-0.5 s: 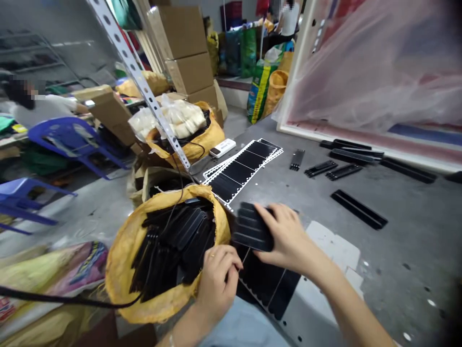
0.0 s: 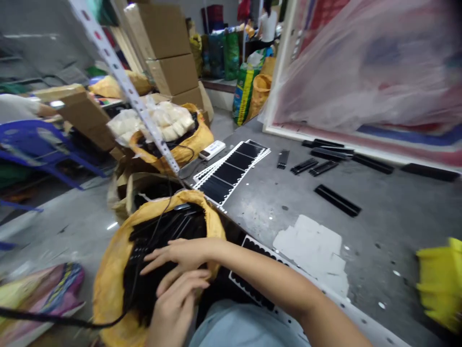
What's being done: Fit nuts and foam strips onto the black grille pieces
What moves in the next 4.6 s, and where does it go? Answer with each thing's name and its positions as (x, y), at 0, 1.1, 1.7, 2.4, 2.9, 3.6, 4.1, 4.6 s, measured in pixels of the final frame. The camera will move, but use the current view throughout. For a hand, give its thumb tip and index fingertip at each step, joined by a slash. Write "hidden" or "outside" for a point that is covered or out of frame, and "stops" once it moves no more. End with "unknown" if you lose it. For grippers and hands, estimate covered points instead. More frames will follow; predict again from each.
black grille piece: (337, 200) (337, 200) (309, 208) hidden hidden (305, 220) (307, 230) (307, 229)
black grille piece: (304, 166) (299, 163) (319, 159) (319, 159) (319, 159) (303, 184) (318, 213) (318, 213)
black grille piece: hidden outside outside outside (331, 210) (331, 210) (348, 254) (335, 266)
black grille piece: (430, 172) (430, 172) (430, 172) (430, 172) (373, 165) (378, 195) (384, 230) (384, 230)
black grille piece: (373, 163) (373, 163) (373, 163) (373, 163) (354, 160) (363, 182) (373, 205) (373, 205)
black grille piece: (328, 155) (328, 155) (328, 155) (328, 155) (328, 155) (304, 172) (305, 197) (305, 197)
left hand: (192, 289)/(206, 292) (277, 216)/(279, 209) (296, 212)/(299, 208) unknown
right hand: (160, 281)/(146, 271) (300, 162)/(300, 155) (338, 222)/(340, 220) (421, 201)/(429, 198) (368, 156)/(373, 152) (301, 179)/(298, 166) (373, 261)/(362, 247) (363, 280)/(347, 265)

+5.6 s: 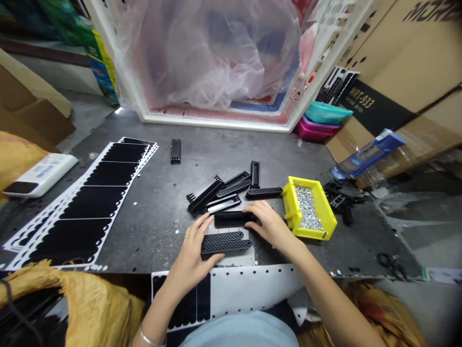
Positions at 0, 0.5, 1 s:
black grille piece: (235, 219) (227, 230) (225, 231)
black grille piece: (222, 203) (222, 203) (194, 214)
black grille piece: (264, 193) (259, 193) (242, 210)
left hand: (219, 250)/(214, 219) (218, 252)/(217, 226) (213, 246)/(205, 214)
right hand: (246, 220)/(240, 214) (263, 197)/(252, 192) (252, 213)/(243, 209)

